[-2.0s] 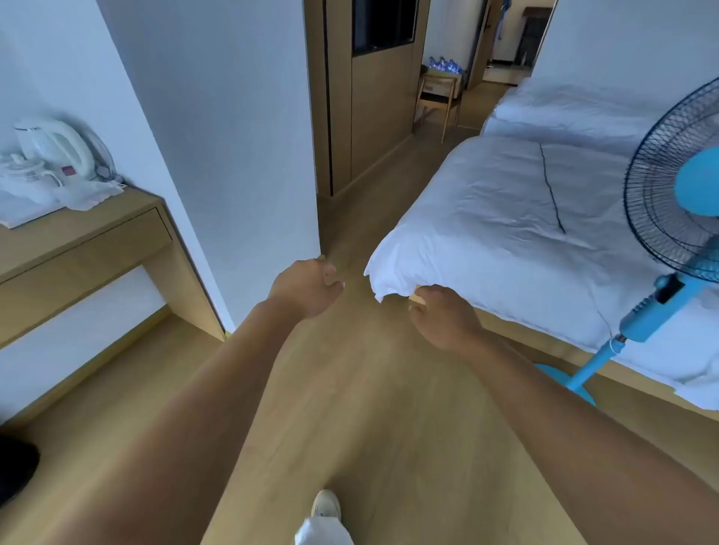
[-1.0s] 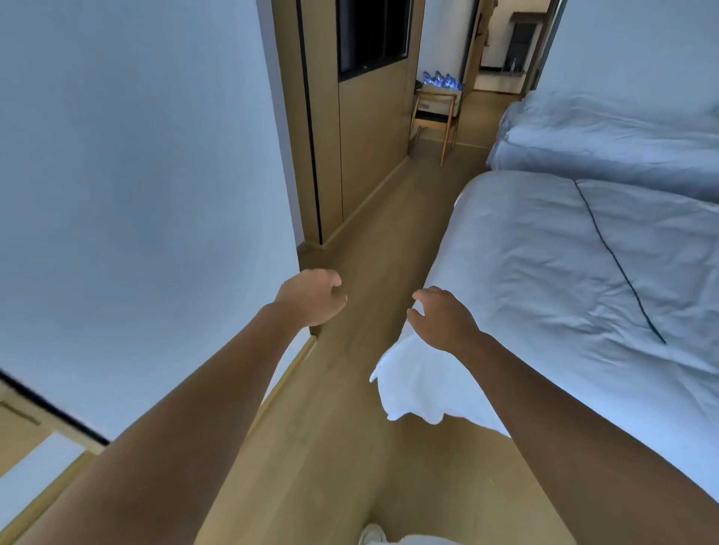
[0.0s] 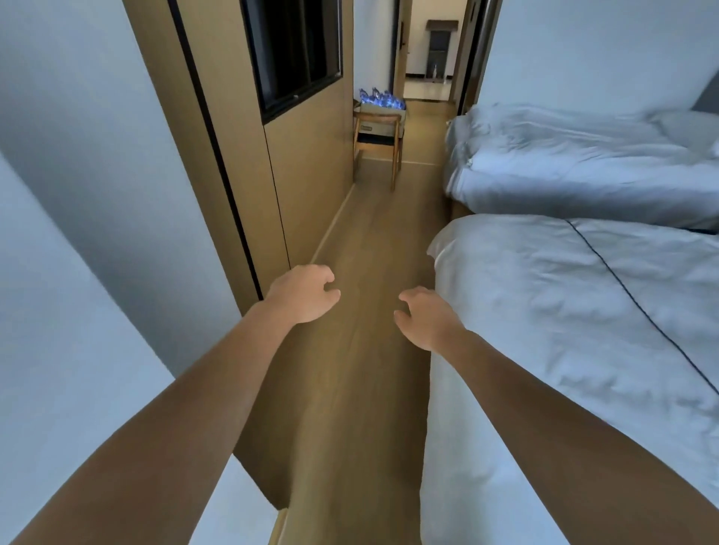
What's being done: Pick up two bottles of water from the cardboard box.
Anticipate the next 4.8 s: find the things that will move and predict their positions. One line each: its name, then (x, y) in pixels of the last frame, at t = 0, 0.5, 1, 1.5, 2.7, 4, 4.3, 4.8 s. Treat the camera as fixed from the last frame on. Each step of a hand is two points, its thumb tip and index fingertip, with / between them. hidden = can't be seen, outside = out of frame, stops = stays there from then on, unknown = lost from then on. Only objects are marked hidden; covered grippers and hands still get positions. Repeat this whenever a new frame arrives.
left hand: (336, 285)/(332, 273) (353, 210)/(349, 206) (366, 159)/(363, 158) (359, 123)/(357, 122) (388, 90)/(387, 89) (391, 91)/(389, 93) (388, 92)/(385, 94) (382, 95)/(379, 97)
right hand: (397, 307)/(399, 291) (395, 224)/(395, 222) (396, 169)/(397, 169) (382, 130)/(386, 130) (398, 95)/(400, 93) (399, 91)/(399, 91) (396, 94)/(395, 92) (395, 101)/(390, 100)

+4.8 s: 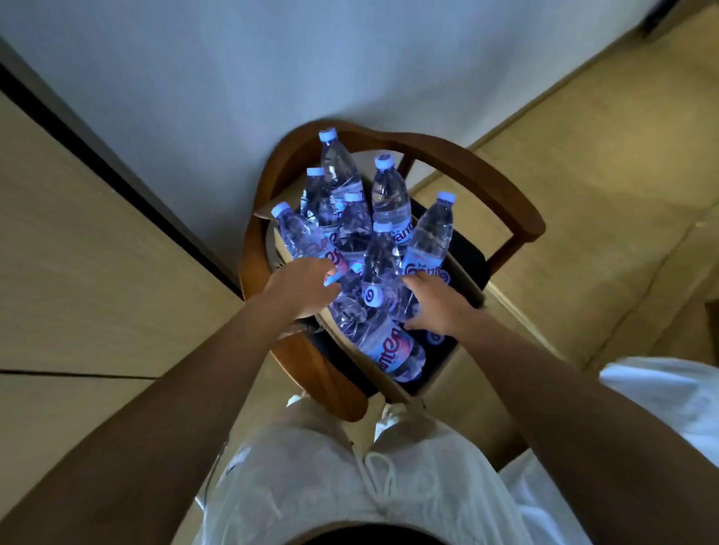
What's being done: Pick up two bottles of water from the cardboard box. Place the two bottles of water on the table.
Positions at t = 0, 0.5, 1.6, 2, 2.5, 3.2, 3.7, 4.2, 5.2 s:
water bottle with pink-lettered label: (377, 336) (377, 336) (374, 335) (248, 433) outside hidden hidden hidden hidden
water bottle with multicolored label: (402, 298) (414, 299) (433, 314) (325, 351) outside hidden hidden hidden hidden
left hand: (337, 280)/(332, 264) (343, 299)/(309, 282) (374, 304)/(331, 311) (265, 405)/(205, 400) outside unknown
right hand: (397, 324)/(401, 279) (411, 325)/(407, 278) (413, 324)/(423, 291) (300, 376)/(304, 334) outside unknown

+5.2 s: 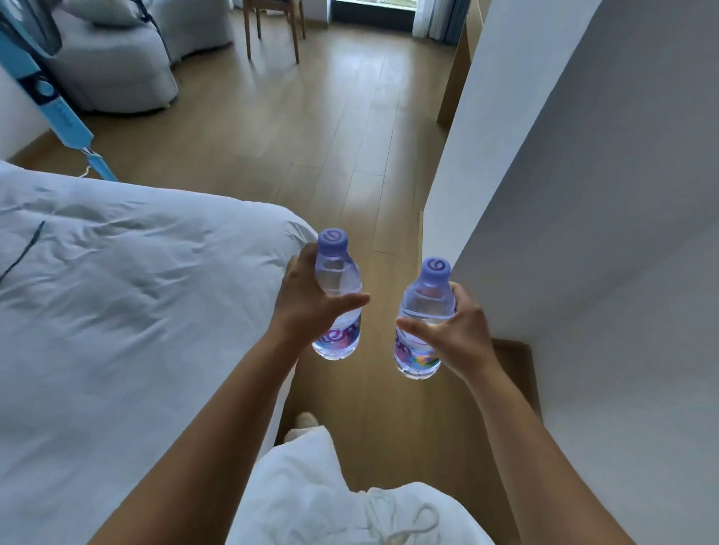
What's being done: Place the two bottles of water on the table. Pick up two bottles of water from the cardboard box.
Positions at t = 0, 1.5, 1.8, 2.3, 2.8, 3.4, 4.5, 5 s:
water bottle with pink-lettered label: (336, 297) (398, 9) outside outside outside outside outside hidden
water bottle with multicolored label: (425, 320) (431, 66) (438, 48) (459, 30) (507, 20) (524, 34) stops
left hand: (369, 288)/(334, 239) (412, 3)/outside outside outside outside outside (502, 16)/(504, 21) (459, 14)/(466, 21)
right hand: (397, 319)/(422, 291) (419, 22)/(433, 21) (425, 6)/(439, 5) outside outside outside (508, 1)/(518, 8) (433, 21)/(436, 29)

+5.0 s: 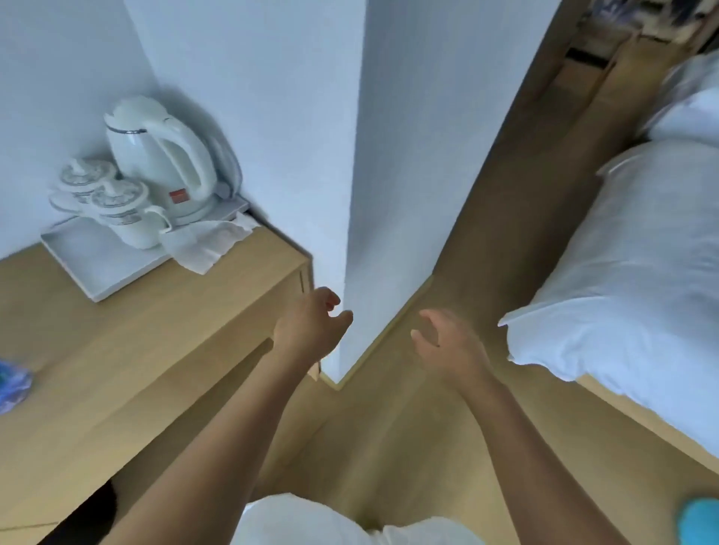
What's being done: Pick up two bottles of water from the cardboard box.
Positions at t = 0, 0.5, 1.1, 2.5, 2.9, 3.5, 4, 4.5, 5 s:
left hand: (346, 304)/(337, 294) (509, 244)/(500, 240) (549, 162)/(541, 161) (598, 56)/(591, 57) (600, 51)/(594, 53) (624, 31)/(617, 32) (624, 15)/(619, 16) (629, 13)/(625, 14) (635, 7)/(631, 8)
right hand: (414, 327)/(418, 307) (556, 275)/(562, 266) (586, 184)/(594, 181) (614, 78)/(615, 79) (615, 64)/(620, 61) (634, 42)/(637, 41) (631, 25)/(634, 24) (637, 22)/(640, 22) (647, 10)/(649, 10)

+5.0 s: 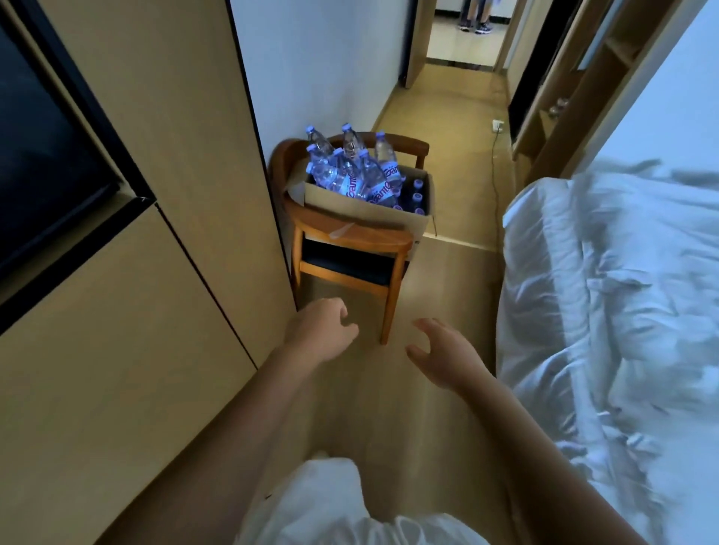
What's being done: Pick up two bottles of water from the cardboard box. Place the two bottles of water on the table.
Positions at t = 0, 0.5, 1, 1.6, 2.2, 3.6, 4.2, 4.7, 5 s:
water bottle with pink-lettered label: (330, 178) (330, 178) (330, 178) (330, 178) (344, 188) (376, 323) outside hidden hidden
water bottle with purple-lettered label: (374, 181) (374, 181) (374, 181) (375, 181) (397, 166) (373, 275) (407, 527) outside hidden
left hand: (355, 319)/(345, 309) (361, 199)/(353, 201) (346, 173)/(343, 178) (336, 174)/(331, 178) (342, 164)/(309, 182) (373, 297)/(349, 321) outside unknown
right hand: (404, 342)/(411, 313) (394, 210)/(393, 204) (376, 161)/(381, 162) (358, 165)/(365, 165) (384, 148)/(393, 145) (369, 284)/(347, 273) outside outside unknown

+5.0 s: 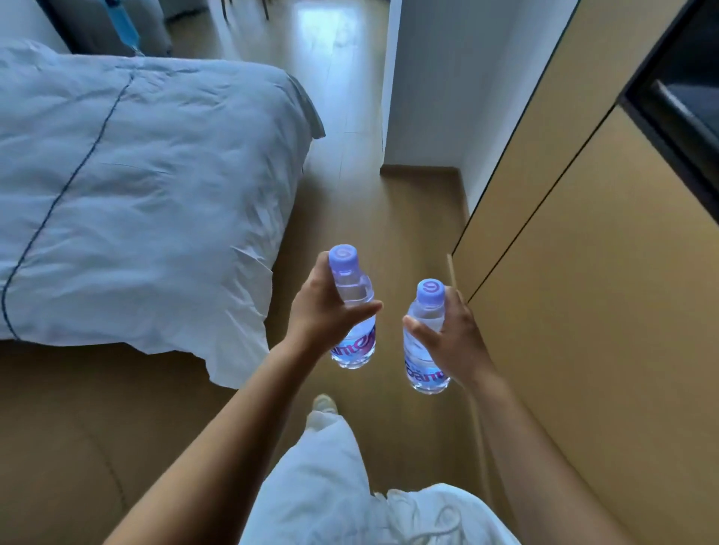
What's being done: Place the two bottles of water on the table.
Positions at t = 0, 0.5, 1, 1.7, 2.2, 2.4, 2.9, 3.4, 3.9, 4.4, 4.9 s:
water bottle with pink-lettered label: (352, 308) (328, 151) (336, 79) (342, 21) outside outside outside outside outside outside outside
water bottle with purple-lettered label: (427, 338) (376, 169) (372, 94) (370, 27) outside outside outside outside outside outside outside
left hand: (381, 303)/(348, 266) (345, 137)/(324, 112) (351, 65)/(334, 46) (353, 3)/outside outside outside outside outside outside outside outside
right hand: (406, 315)/(425, 295) (363, 156)/(379, 146) (362, 83)/(373, 78) (360, 19)/(367, 18) outside outside outside outside outside outside outside

